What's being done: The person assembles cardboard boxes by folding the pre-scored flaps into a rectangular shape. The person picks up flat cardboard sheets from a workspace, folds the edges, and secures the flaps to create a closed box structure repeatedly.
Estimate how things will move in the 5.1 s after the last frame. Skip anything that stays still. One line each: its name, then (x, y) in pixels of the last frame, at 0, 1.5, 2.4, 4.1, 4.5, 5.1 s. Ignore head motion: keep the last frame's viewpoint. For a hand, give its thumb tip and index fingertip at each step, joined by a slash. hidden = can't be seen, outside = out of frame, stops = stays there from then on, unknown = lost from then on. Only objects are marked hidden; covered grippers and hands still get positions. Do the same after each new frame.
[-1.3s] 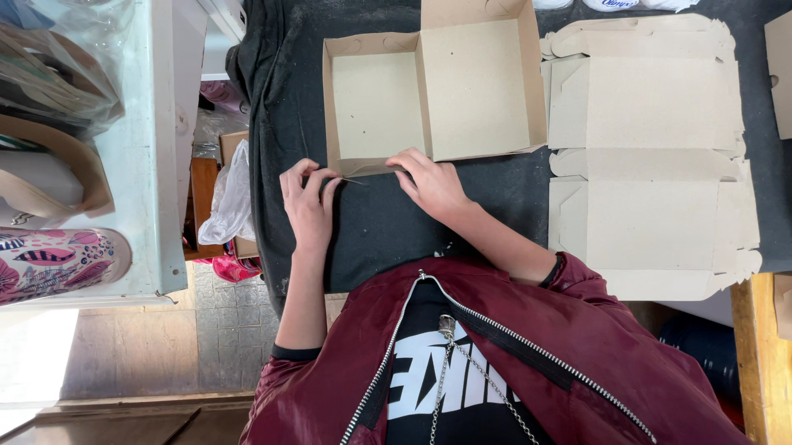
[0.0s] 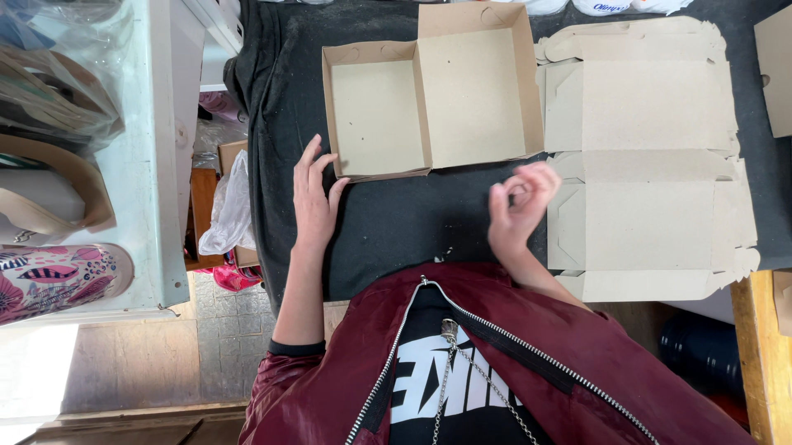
brown cardboard box with hinged lid: (424, 101) (408, 139) (407, 137) hidden hidden hidden
left hand: (345, 171)/(334, 162) (354, 184)/(363, 164) (368, 217)/(360, 181) (339, 208)/(336, 195) stops
right hand: (486, 183)/(502, 172) (486, 176)/(481, 148) (469, 190)/(476, 162) unknown

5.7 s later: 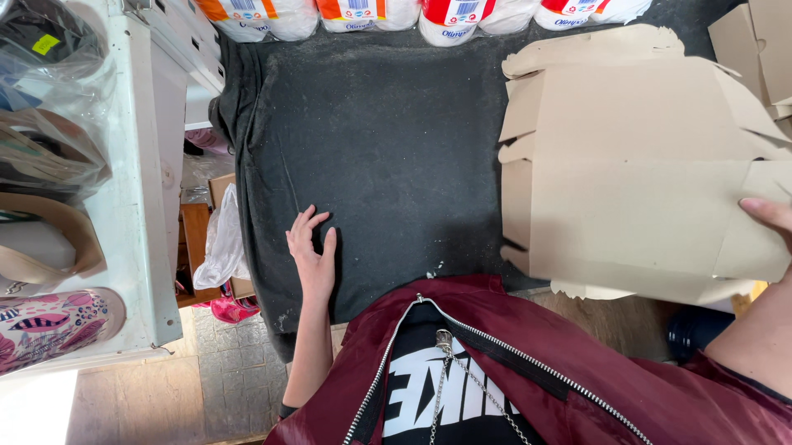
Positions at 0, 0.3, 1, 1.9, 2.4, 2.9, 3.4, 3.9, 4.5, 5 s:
die-cut cardboard box blank: (643, 167) (688, 103) (510, 140) (437, 144) (405, 133) (374, 151) (374, 152) (374, 152) (368, 153) (366, 150)
left hand: (332, 230)/(329, 217) (333, 229)/(328, 215) (332, 231)/(327, 218) (318, 197)/(309, 174) (284, 223)/(274, 199) (293, 219)/(279, 201) (434, 204)/(442, 192) (423, 180)/(431, 180) (421, 181)/(429, 181) (454, 174)/(450, 181)
right hand: (733, 206)/(731, 181) (695, 152)/(719, 102) (470, 240)/(481, 213) (531, 183)/(552, 158) (536, 185)/(545, 161) (499, 181)/(501, 156) (533, 202)/(512, 186) (502, 191)/(499, 186) (481, 179)/(482, 178) (474, 190)/(474, 186)

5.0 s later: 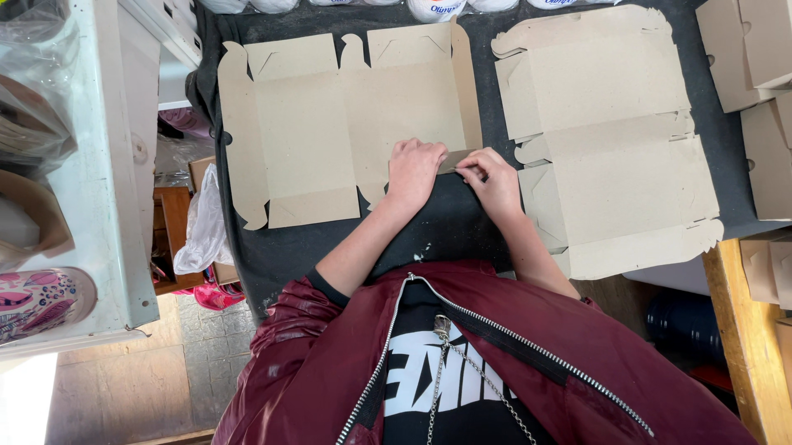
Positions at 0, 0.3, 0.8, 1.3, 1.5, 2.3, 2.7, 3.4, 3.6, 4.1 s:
die-cut cardboard box blank: (353, 124) (356, 124) (354, 124) (354, 121) (355, 121) (354, 123) (355, 122) (368, 107) (366, 110) (375, 112)
left hand: (442, 153)/(439, 161) (447, 152)/(440, 160) (447, 155)/(440, 162) (440, 157)/(437, 159) (421, 161)/(425, 159) (350, 198)/(370, 180) (373, 181)/(371, 179) (397, 175)/(394, 173) (396, 177)/(389, 175) (346, 209)/(352, 191)
right hand: (462, 168)/(463, 164) (482, 159)/(480, 154) (465, 161)/(462, 160) (462, 161)/(467, 162) (456, 167)/(458, 169) (423, 170)/(428, 167) (424, 169)/(428, 168) (418, 171)/(421, 169) (419, 170)/(422, 169) (429, 169)/(435, 166)

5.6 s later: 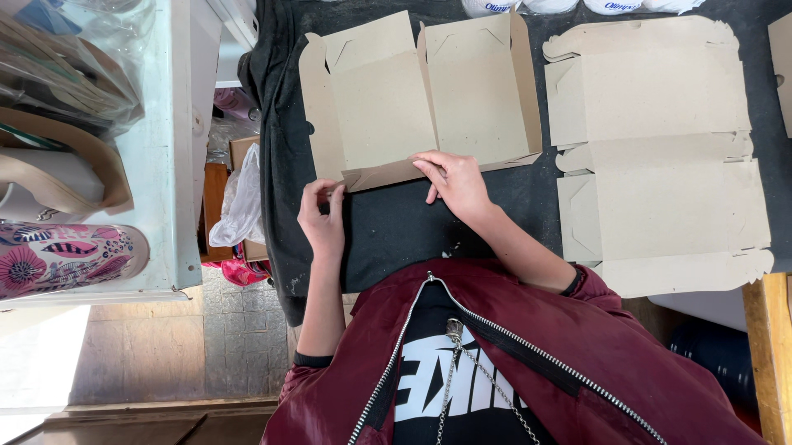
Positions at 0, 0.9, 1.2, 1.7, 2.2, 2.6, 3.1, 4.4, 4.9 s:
die-cut cardboard box blank: (423, 101) (434, 99) (443, 96) (463, 133) (494, 77) (428, 95) (397, 116) (415, 114) (414, 111)
left hand: (337, 185)/(330, 183) (356, 178)/(354, 179) (332, 166)/(310, 142) (408, 159)/(330, 72) (411, 123)/(383, 102) (454, 168)/(449, 170) (448, 182)/(449, 179) (445, 166)/(451, 170) (444, 168)/(448, 157)
right hand: (424, 165)/(414, 161) (424, 167)/(411, 166) (465, 150)/(451, 149) (576, 154)/(569, 159) (645, 112)/(659, 72) (583, 126)/(546, 91) (513, 139)/(509, 98) (509, 168)/(510, 164) (505, 169)/(517, 163)

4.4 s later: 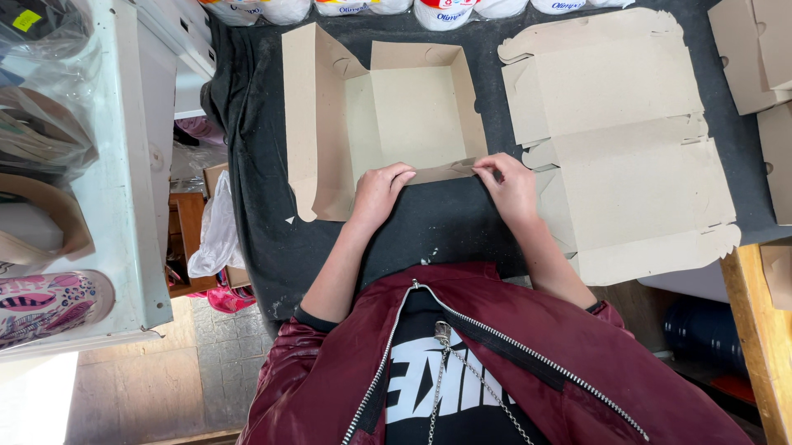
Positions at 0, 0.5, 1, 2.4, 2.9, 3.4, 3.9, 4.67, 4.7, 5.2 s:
die-cut cardboard box blank: (377, 124) (375, 121) (406, 118) (397, 109) (392, 106) (393, 104) (390, 109) (390, 109) (390, 109) (399, 108)
left hand: (412, 171)/(418, 175) (410, 174)/(413, 163) (376, 224)/(384, 183) (367, 183)/(367, 189) (365, 185)/(366, 190) (366, 186)/(367, 189) (296, 209)/(306, 194) (333, 192)/(329, 197) (334, 192)/(330, 197) (308, 192)/(302, 185)
right hand: (475, 168)/(476, 163) (471, 169)/(481, 163) (506, 150)/(510, 154) (404, 179)/(411, 182) (402, 178)/(407, 180) (398, 179)/(402, 183) (371, 193)/(368, 191) (366, 198)/(365, 195) (367, 199)/(365, 195) (386, 192)/(399, 197)

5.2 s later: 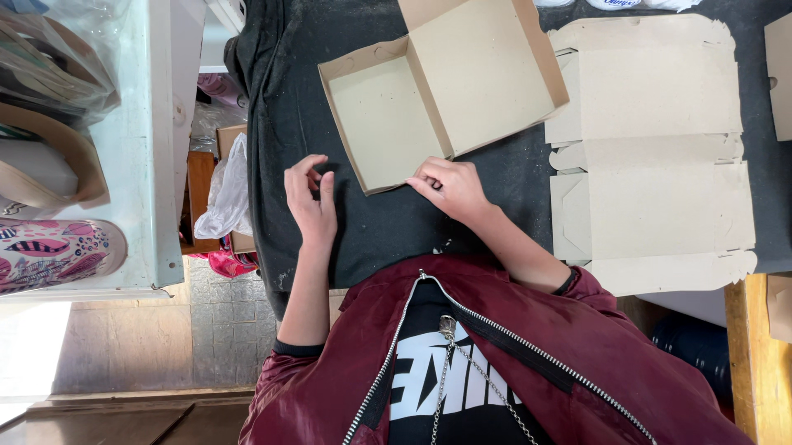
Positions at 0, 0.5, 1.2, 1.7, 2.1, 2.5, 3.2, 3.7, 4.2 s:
die-cut cardboard box blank: (436, 93) (437, 113) (434, 88) (432, 122) (430, 127) (426, 130) (424, 130) (420, 128) (426, 122)
left hand: (332, 170)/(326, 162) (331, 95)/(328, 72) (356, 60)/(356, 39) (356, 138)/(356, 87) (360, 170)/(370, 150) (360, 175)/(375, 159) (358, 177)/(374, 163) (361, 182)/(371, 171) (375, 156)/(356, 123)
right hand: (410, 179)/(422, 185) (478, 157)/(508, 175) (520, 59)/(516, 55) (512, 139)/(524, 81) (509, 157)/(513, 125) (503, 166)/(500, 153) (493, 174)/(491, 168) (491, 177)/(481, 164) (467, 197)/(502, 152)

